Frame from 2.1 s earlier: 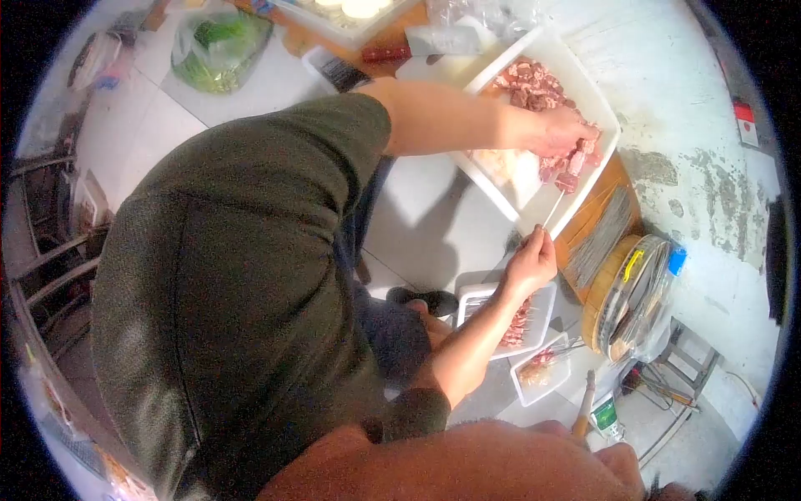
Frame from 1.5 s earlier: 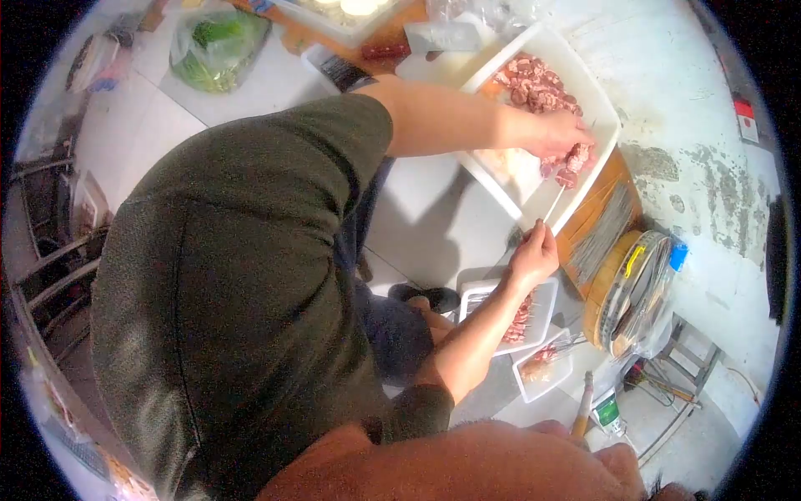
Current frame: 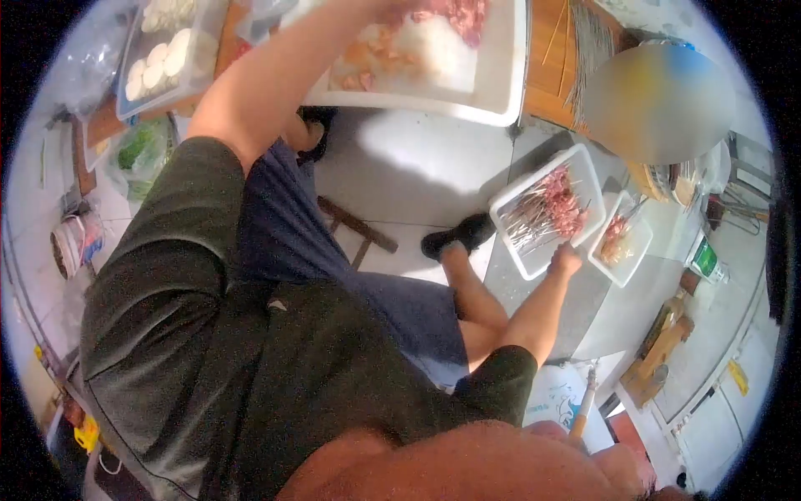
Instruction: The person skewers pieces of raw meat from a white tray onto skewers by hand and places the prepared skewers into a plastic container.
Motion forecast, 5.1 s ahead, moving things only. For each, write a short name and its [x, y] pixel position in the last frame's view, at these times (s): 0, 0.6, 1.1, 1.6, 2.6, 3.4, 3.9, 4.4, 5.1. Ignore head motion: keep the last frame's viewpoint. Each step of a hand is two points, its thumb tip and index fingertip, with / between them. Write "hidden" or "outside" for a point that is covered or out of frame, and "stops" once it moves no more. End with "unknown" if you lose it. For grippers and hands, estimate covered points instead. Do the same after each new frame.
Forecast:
pair of thin metal skewers: hidden hidden hidden hidden [554, 56] [534, 55] [528, 38] [488, 33] [477, 32]
right hand: [566, 242]/[563, 244] [531, 231]/[534, 236] [534, 220]/[531, 223] [532, 86]/[543, 91] [562, 97]/[555, 101] [499, 139]/[505, 132] [492, 138]/[498, 140] [489, 124]/[488, 124] [488, 126]/[484, 127]

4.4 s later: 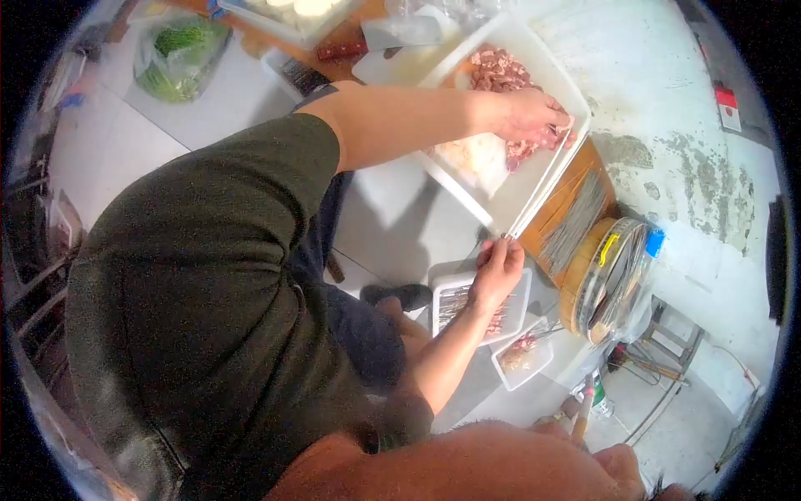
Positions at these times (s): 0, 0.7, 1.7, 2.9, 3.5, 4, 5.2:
pair of thin metal skewers: [542, 184] [536, 180] [538, 182] [537, 175] [537, 171] [544, 169] [557, 203]
pink chunk of raw meat: [561, 129] [560, 120] [560, 121] [559, 119] [559, 116] [551, 142] [563, 181]
left hand: [573, 122]/[576, 128] [565, 108]/[566, 114] [569, 119]/[568, 121] [568, 116]/[567, 121] [568, 115]/[569, 122] [560, 139]/[561, 145] [503, 89]/[501, 90]
right hand: [504, 240]/[502, 238] [503, 241]/[499, 239] [506, 239]/[501, 238] [509, 239]/[501, 238] [509, 233]/[501, 232] [513, 228]/[503, 227] [520, 252]/[512, 251]

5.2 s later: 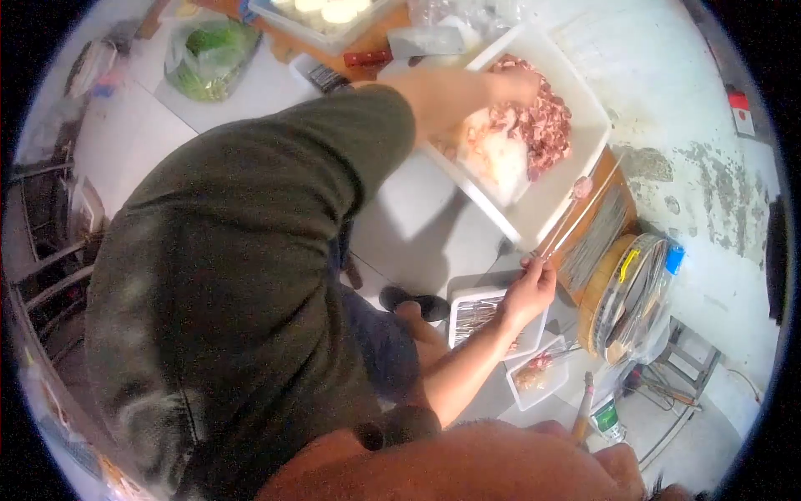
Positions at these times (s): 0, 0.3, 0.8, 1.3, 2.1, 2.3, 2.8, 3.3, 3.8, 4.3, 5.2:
pair of thin metal skewers: [576, 210] [582, 218] [586, 213] [585, 214] [565, 209] [562, 205] [563, 200] [563, 202] [563, 197] stops
pink chunk of raw meat: [582, 188] [588, 198] [591, 194] [593, 193] [572, 185] [564, 183] [566, 179] [569, 181] [568, 175] stops
fatty strip of raw meat: hidden hidden hidden [556, 84] [575, 113] [567, 118] [580, 137] stops
left hand: [524, 99]/[522, 100] [516, 91]/[517, 87] [521, 92]/[520, 91] [565, 93]/[554, 92] [580, 109]/[579, 121] [577, 115]/[575, 123] [581, 143]/[580, 143] [577, 152]/[569, 163] [574, 153]/[568, 158] [568, 155]/[569, 157] [566, 158]/[568, 159]

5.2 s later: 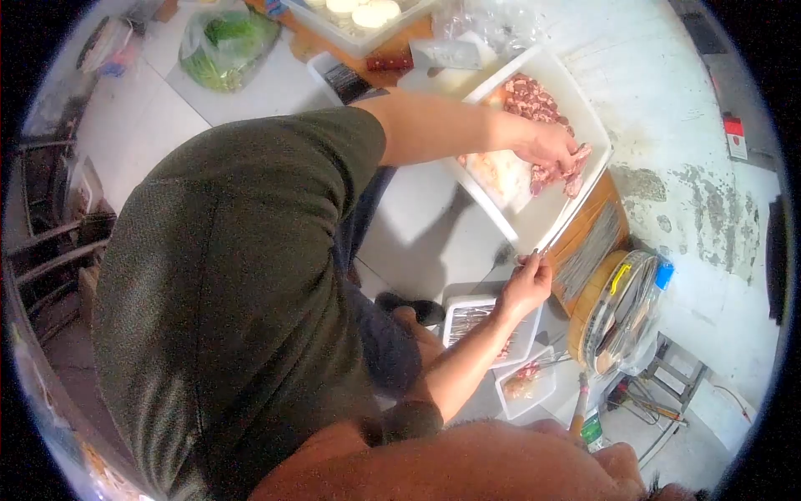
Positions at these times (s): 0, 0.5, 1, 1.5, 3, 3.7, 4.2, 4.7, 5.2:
pink chunk of raw meat: [573, 187] [574, 188] [573, 185] [574, 185] [566, 189] [557, 185] [557, 186] [559, 181] [562, 181]
fatty strip of raw meat: [581, 154] [582, 154] [582, 151] [582, 152] [579, 137] [579, 135] [581, 135] [578, 142] [577, 147]
left hand: [571, 173]/[572, 175] [570, 173]/[575, 173] [577, 172]/[575, 175] [574, 169]/[576, 172] [570, 155]/[572, 150] [585, 141]/[584, 141] [581, 149]/[581, 150] [579, 150]/[579, 153] [585, 145]/[588, 149]
right hand: [536, 255]/[530, 253] [536, 254]/[529, 253] [534, 253]/[528, 252] [535, 253]/[529, 251] [530, 258]/[521, 259] [523, 257]/[514, 260] [523, 259]/[514, 262] [527, 254]/[519, 256] [528, 253]/[520, 258]

